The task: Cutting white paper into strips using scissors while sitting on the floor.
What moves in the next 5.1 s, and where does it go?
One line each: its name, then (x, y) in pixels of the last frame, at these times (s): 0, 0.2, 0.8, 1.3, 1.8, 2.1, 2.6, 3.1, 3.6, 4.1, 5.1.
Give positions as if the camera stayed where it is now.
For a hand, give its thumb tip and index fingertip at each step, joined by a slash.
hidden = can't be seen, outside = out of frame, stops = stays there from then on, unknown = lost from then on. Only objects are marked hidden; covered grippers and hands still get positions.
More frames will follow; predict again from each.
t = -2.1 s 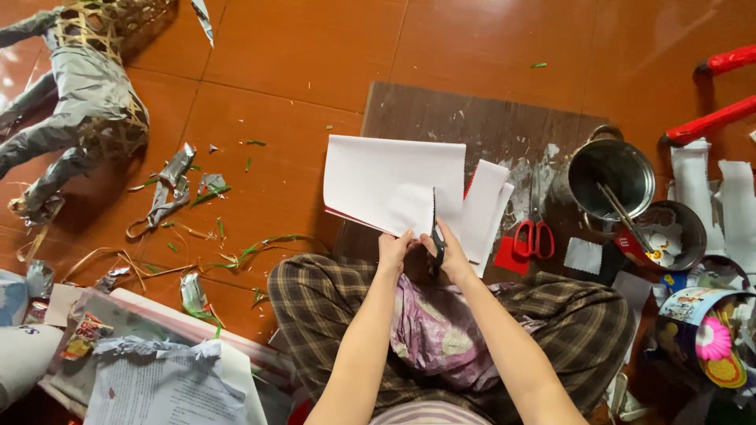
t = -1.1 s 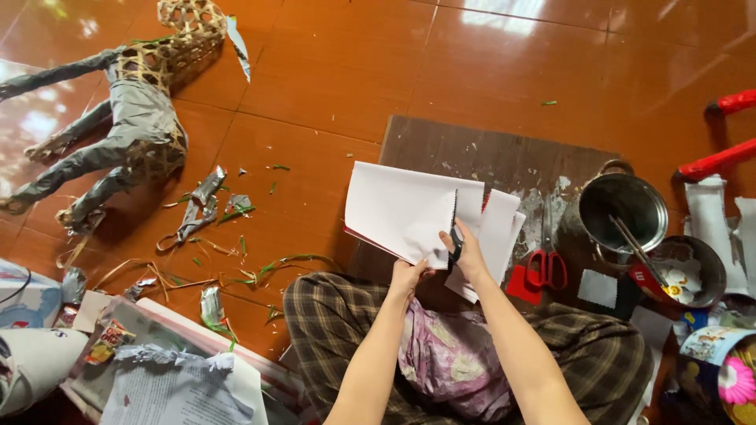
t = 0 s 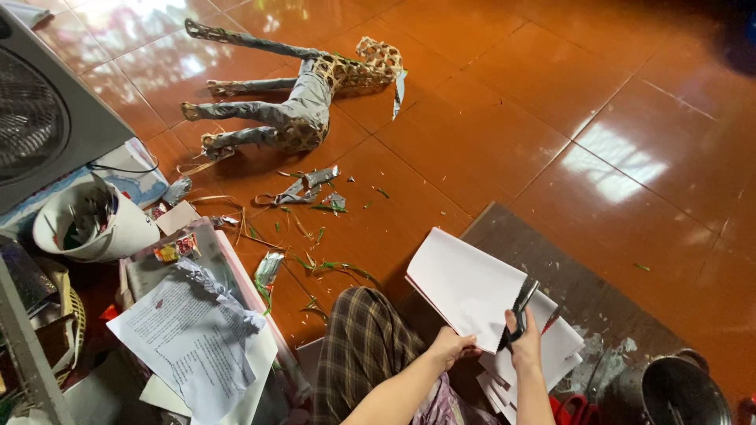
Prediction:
black-handled pinking scissors: (519, 314) (504, 325) (531, 345) (487, 381) (487, 369) (486, 370) (481, 369) (489, 352) (497, 338) (505, 326) (506, 317)
left hand: (475, 336)/(477, 333) (475, 332)/(476, 328) (469, 316)/(466, 315) (479, 312)/(478, 315) (479, 327)/(467, 325) (474, 330)/(463, 332) (472, 334)/(458, 336) (472, 337)/(458, 337) (474, 337)/(463, 338) stops
right hand: (506, 312)/(522, 304) (490, 330)/(519, 317) (508, 354)/(548, 334) (492, 381)/(482, 387) (472, 375)/(474, 384) (469, 377)/(473, 376) (464, 372)/(470, 370) (473, 351)/(478, 354) (482, 335)/(494, 325) (489, 316)/(506, 311) (487, 318)/(508, 305)

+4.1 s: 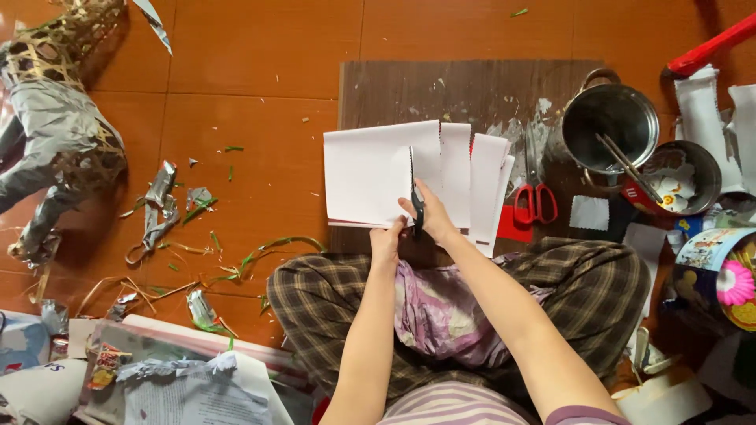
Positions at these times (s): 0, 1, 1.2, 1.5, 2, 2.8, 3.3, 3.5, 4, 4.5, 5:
black-handled pinking scissors: (416, 195) (413, 184) (424, 187) (441, 196) (425, 191) (409, 287) (416, 266) (418, 264) (414, 253) (413, 235) (416, 218)
folded stack of white paper: (378, 172) (367, 185) (375, 182) (392, 195) (363, 183) (321, 182) (359, 173) (381, 170) (388, 192) (389, 193) (390, 197)
left hand: (405, 217)/(399, 222) (407, 220)/(401, 225) (383, 211)/(384, 214) (366, 211)/(361, 214) (365, 240)/(326, 205) (340, 244)/(293, 219) (364, 232)/(321, 198) (380, 219)/(343, 185) (384, 230)/(360, 201) (383, 235)/(362, 205) (386, 239)/(366, 207)
right hand: (395, 199)/(410, 178) (396, 199)/(409, 170) (414, 204)/(424, 172) (429, 218)/(439, 185) (413, 223)/(431, 181) (402, 325)/(409, 269) (401, 297)/(409, 254) (402, 287)/(413, 252) (403, 261)/(411, 249) (400, 242)/(409, 223) (405, 222)/(416, 205)

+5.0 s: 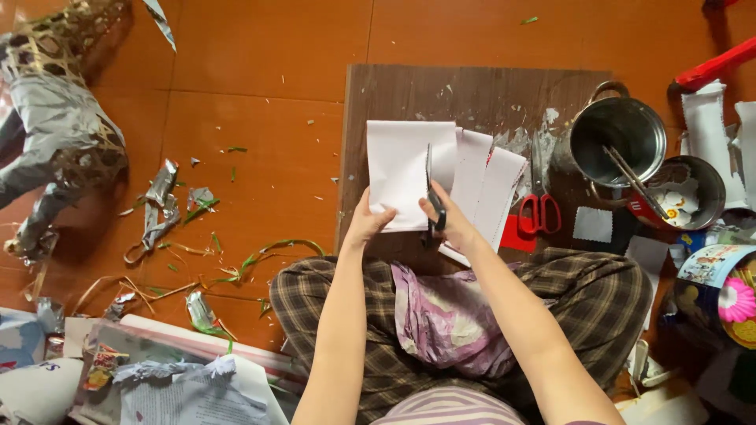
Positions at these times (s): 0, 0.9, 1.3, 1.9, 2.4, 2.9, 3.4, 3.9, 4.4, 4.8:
black-handled pinking scissors: (432, 194) (437, 168) (435, 167) (404, 248) (405, 242) (403, 232) (398, 235) (396, 215) (400, 195) (400, 181)
folded stack of white paper: (406, 174) (403, 175) (394, 167) (372, 168) (379, 167) (387, 171) (386, 183) (391, 189) stops
left hand: (401, 215)/(382, 183) (403, 215)/(384, 182) (395, 210)/(377, 182) (390, 199)/(362, 181) (394, 200)/(372, 183) (398, 205)/(377, 187) (393, 206)/(362, 179) (397, 208)/(367, 179) (403, 210)/(378, 176) (400, 210)/(379, 178)
right hand: (422, 196)/(432, 182) (418, 166)/(432, 142) (414, 171)/(433, 142) (399, 273)/(403, 229) (397, 262)/(403, 223) (398, 248)/(402, 219) (391, 245)/(395, 218) (389, 222)/(397, 200) (388, 195)/(402, 175) (385, 176)/(398, 161)

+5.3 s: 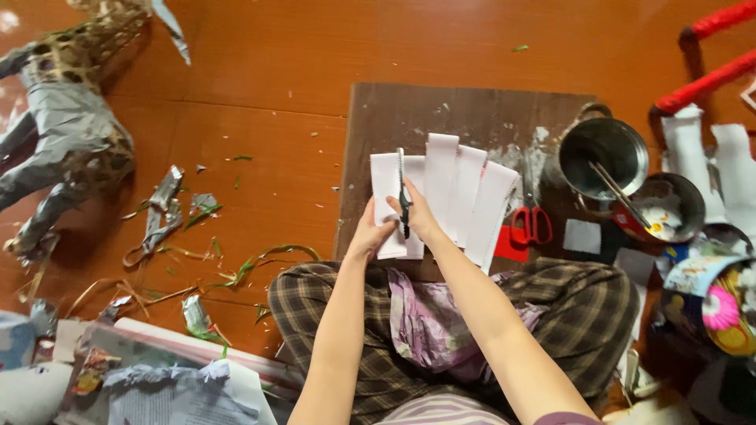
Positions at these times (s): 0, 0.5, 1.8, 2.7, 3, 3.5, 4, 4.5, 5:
black-handled pinking scissors: (404, 197) (524, 198) (534, 231) stops
folded stack of white paper: (386, 203) (395, 206) (403, 214) (437, 205) (418, 205) (406, 230) (394, 221) (403, 215) (409, 225)
left hand: (402, 226)/(382, 194) (404, 227)/(385, 192) (403, 238)/(400, 210) (419, 226)/(425, 232) (417, 219)/(421, 221) (403, 209)/(403, 203) (390, 200)/(384, 197) (400, 201)/(417, 205) (414, 216)/(416, 205)
right hand: (379, 199)/(398, 176) (513, 221)/(532, 194) (412, 231)/(413, 208) (434, 222)/(444, 220) (415, 227)/(415, 213) (414, 250)/(415, 235) (449, 238)/(450, 234) (413, 270)/(403, 261) (501, 240)/(497, 242)

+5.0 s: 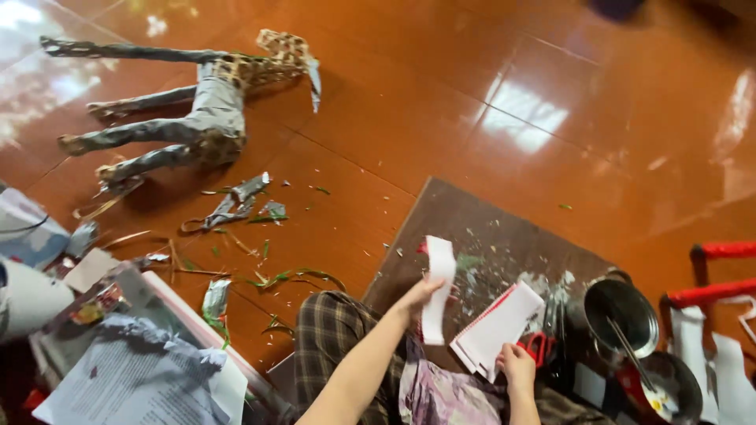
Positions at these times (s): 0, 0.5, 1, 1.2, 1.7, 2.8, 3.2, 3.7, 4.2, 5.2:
folded stack of white paper: (437, 289) (438, 299) (434, 297) (432, 297) (435, 299) (429, 293) (431, 298) (426, 299) (422, 284) (412, 294)
left hand: (446, 282)/(448, 276) (447, 294)/(454, 288) (439, 290)/(443, 284) (439, 284)/(446, 289) (441, 286)/(452, 297) (433, 296)/(437, 287) (436, 287)/(438, 288) (436, 279)/(447, 298) (425, 262)/(449, 280) (412, 249)/(430, 249)
right hand: (508, 344)/(503, 346) (493, 335)/(499, 331) (467, 347)/(474, 325) (478, 339)/(480, 328) (476, 322)/(481, 321) (472, 332)/(475, 321) (479, 329)/(480, 320) (489, 303)/(487, 297) (428, 329)/(423, 321) (432, 312)/(432, 320)

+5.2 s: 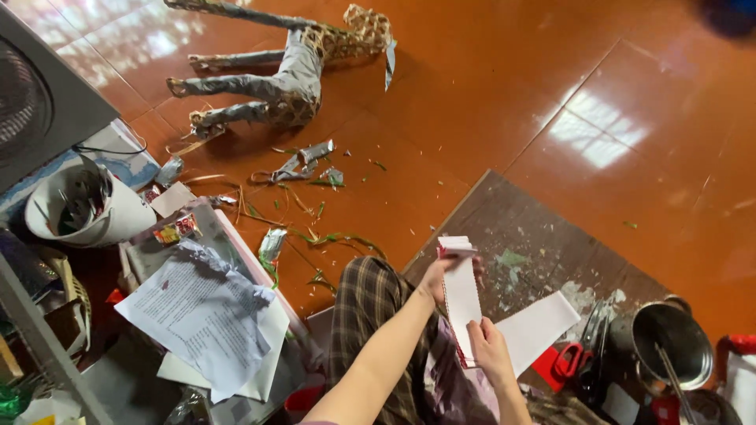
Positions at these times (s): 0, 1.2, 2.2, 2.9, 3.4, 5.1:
folded stack of white paper: (462, 300) (542, 262) (314, 266) (283, 304) stops
red-and-white paper strip: (535, 331) (535, 331) (535, 331) (526, 322) (513, 364) (455, 330)
left hand: (463, 259)/(481, 262) (469, 266)/(488, 278) (316, 263)/(327, 269) (349, 263)/(343, 252) (500, 341)/(525, 315) (358, 260)/(356, 253)
right hand: (472, 324)/(469, 332) (470, 318)/(478, 302) (503, 347)/(513, 326) (532, 318)/(536, 313) (511, 335)/(519, 321) (567, 317)/(557, 315)

